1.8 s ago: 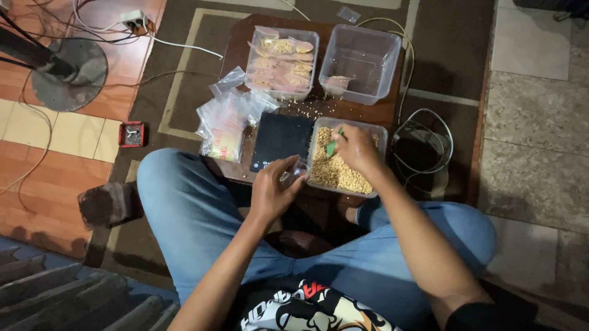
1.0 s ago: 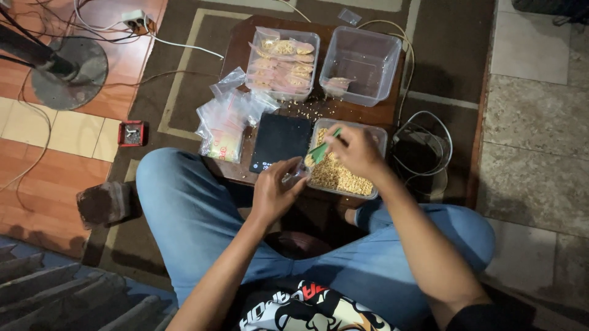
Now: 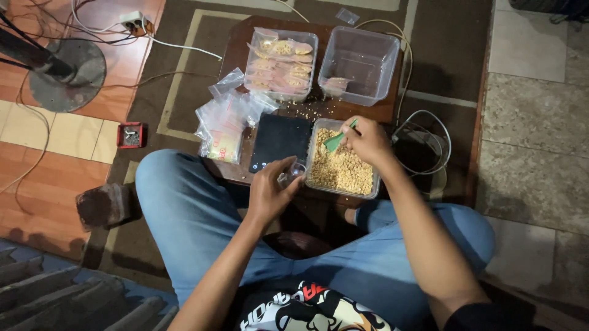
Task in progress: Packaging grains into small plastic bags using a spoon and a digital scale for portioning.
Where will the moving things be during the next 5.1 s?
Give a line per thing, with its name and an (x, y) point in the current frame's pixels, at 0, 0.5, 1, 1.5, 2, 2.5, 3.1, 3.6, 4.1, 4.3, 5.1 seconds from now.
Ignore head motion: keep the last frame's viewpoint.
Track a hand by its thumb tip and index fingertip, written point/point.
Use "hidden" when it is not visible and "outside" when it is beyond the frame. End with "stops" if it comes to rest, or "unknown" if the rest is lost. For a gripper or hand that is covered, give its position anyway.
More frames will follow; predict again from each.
green plastic spoon: (337, 140) (323, 144) (329, 138) (338, 141) (331, 140) (332, 133) (337, 139) (308, 163) (326, 148) (338, 140) (306, 166)
right hand: (343, 131)/(340, 132) (333, 132)/(327, 132) (335, 131)/(332, 129) (344, 133)/(341, 130) (341, 130)/(335, 129) (341, 127)/(336, 129) (344, 129)/(339, 132) (317, 149)/(312, 152) (329, 141)/(327, 141) (342, 131)/(339, 132) (318, 156)/(311, 156)

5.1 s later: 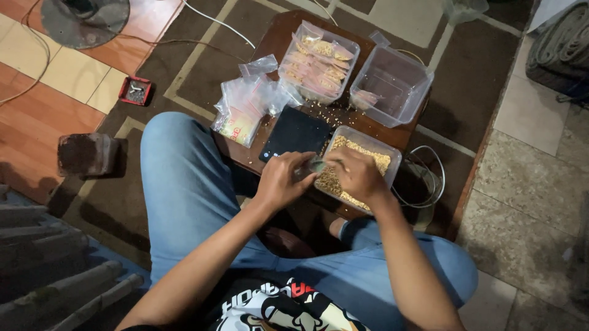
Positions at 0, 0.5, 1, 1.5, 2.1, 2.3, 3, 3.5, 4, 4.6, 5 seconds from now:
green plastic spoon: (319, 165) (342, 156) (351, 148) (335, 155) (351, 153) (351, 150) (346, 141) (340, 145) (338, 146) (338, 146) (348, 150)
small clear zip bag: (306, 168) (307, 167) (308, 167) (309, 166) (310, 167) (310, 168) (301, 145) (310, 134) (311, 133) (309, 132) (314, 129)
left hand: (314, 178)/(314, 156) (314, 177)/(313, 155) (315, 176)/(313, 156) (315, 178)/(315, 155) (316, 177)/(314, 155) (317, 178)/(315, 156) (308, 153)/(306, 131) (313, 142)/(311, 124) (314, 147)/(313, 123) (315, 125)/(309, 95) (314, 142)/(317, 130)
right hand: (334, 159)/(328, 158) (351, 148)/(347, 147) (365, 139)/(358, 140) (350, 149)/(345, 151) (362, 145)/(357, 146) (364, 140)/(357, 141) (363, 142)/(359, 144) (350, 143)/(346, 144) (348, 145)/(345, 145) (350, 145)/(345, 144) (358, 145)/(362, 139)

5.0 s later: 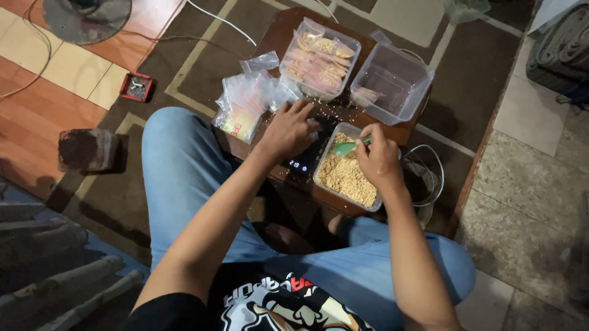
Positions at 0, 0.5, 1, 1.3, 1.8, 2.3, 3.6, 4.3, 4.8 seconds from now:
small clear zip bag: (314, 127) (295, 122) (334, 168) (321, 182) (316, 179) (316, 179) (322, 162) (321, 166) (315, 169)
left hand: (314, 139)/(317, 127) (301, 116)/(293, 115) (342, 164)/(333, 161) (323, 180)/(316, 164) (320, 170)/(312, 168) (313, 171)/(310, 170) (308, 159)/(308, 136) (318, 156)/(312, 157) (311, 166)/(304, 156)
right hand: (358, 142)/(362, 136) (365, 143)/(373, 148) (336, 162)/(335, 164) (324, 172)/(319, 178) (320, 164)/(322, 173) (319, 166)/(335, 177) (334, 165)/(339, 164) (331, 159)/(334, 168) (324, 169)/(335, 173)

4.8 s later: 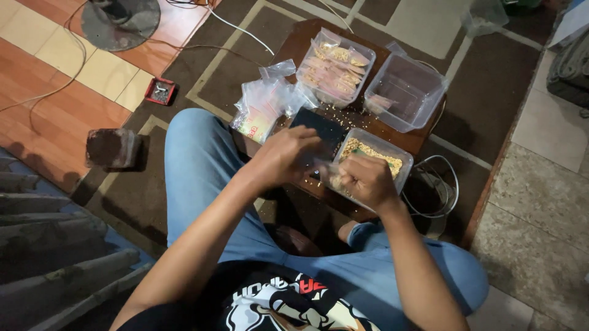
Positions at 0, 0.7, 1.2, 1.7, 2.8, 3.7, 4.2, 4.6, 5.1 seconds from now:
small clear zip bag: (328, 172) (311, 193) (333, 216) (401, 99) (401, 94) stops
small clear zip bag: hidden hidden hidden hidden hidden (321, 103) (335, 112) (323, 226) (331, 215)
left hand: (324, 169)/(317, 160) (297, 187)/(289, 192) (271, 196)/(280, 175) (255, 162)/(253, 158) (300, 86)/(300, 81) (309, 92)/(309, 83) (320, 96)/(331, 103) (336, 219)/(331, 214) (343, 202)/(355, 215)
right hand: (336, 172)/(347, 177) (321, 195)/(327, 197) (356, 216)/(351, 209) (424, 87)/(420, 88) (452, 242)/(458, 229) (454, 239)/(452, 235) (458, 240)/(458, 239) (327, 221)/(335, 200) (344, 215)/(348, 207)

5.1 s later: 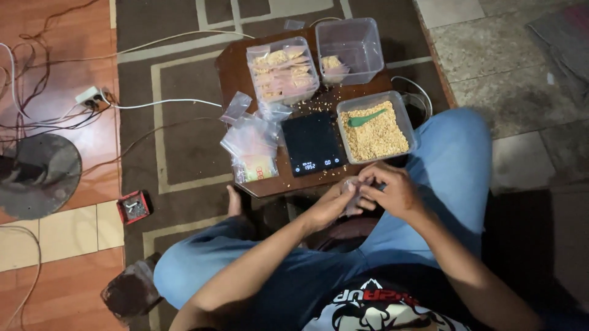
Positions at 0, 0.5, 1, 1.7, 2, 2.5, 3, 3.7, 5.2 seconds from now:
green plastic spoon: (364, 120) (364, 120) (364, 120) (364, 120) (364, 120) (364, 120) (364, 120) (364, 120) (336, 121)
small clear zip bag: (352, 197) (367, 185) (357, 197) (352, 189) (352, 189) (357, 189) (350, 186) (358, 183) (276, 129)
left hand: (354, 180)/(366, 182) (349, 181)/(354, 198) (362, 203)/(354, 209) (359, 203)/(353, 187) (354, 200)/(347, 184) (358, 210)/(352, 182) (347, 184)/(342, 189) (366, 204)/(352, 181) (288, 139)/(278, 116)
right hand: (361, 189)/(360, 181) (354, 190)/(359, 187) (350, 209)/(352, 201) (350, 208)/(348, 203) (354, 205)/(353, 201) (359, 207)/(360, 204) (361, 190)/(363, 192) (359, 184)/(357, 186) (350, 114)/(351, 111)

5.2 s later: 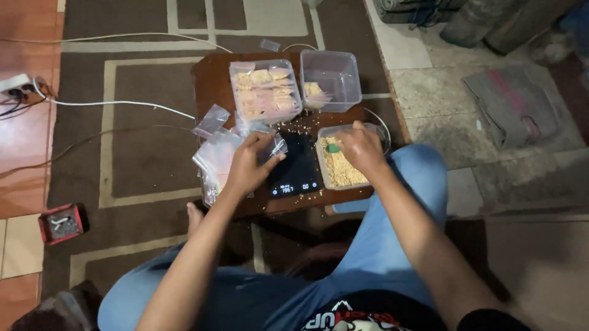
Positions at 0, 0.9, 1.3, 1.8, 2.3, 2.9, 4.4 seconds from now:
green plastic spoon: (334, 147) (341, 151) (349, 143) (343, 145) (350, 144) stops
small clear zip bag: (273, 147) (289, 149) (289, 152) (291, 153) (291, 154) (293, 155) (298, 157)
left hand: (285, 159)/(276, 135) (297, 160)/(290, 134) (298, 162)/(293, 140) (300, 164)/(294, 144) (299, 165)/(295, 145) (300, 167)/(296, 148) (305, 171)/(301, 148)
right hand: (339, 140)/(340, 137) (346, 151)/(344, 145) (359, 140)/(353, 140) (354, 143)/(346, 144) (364, 142)/(354, 143) (367, 143)/(356, 144) (363, 140)/(357, 142)

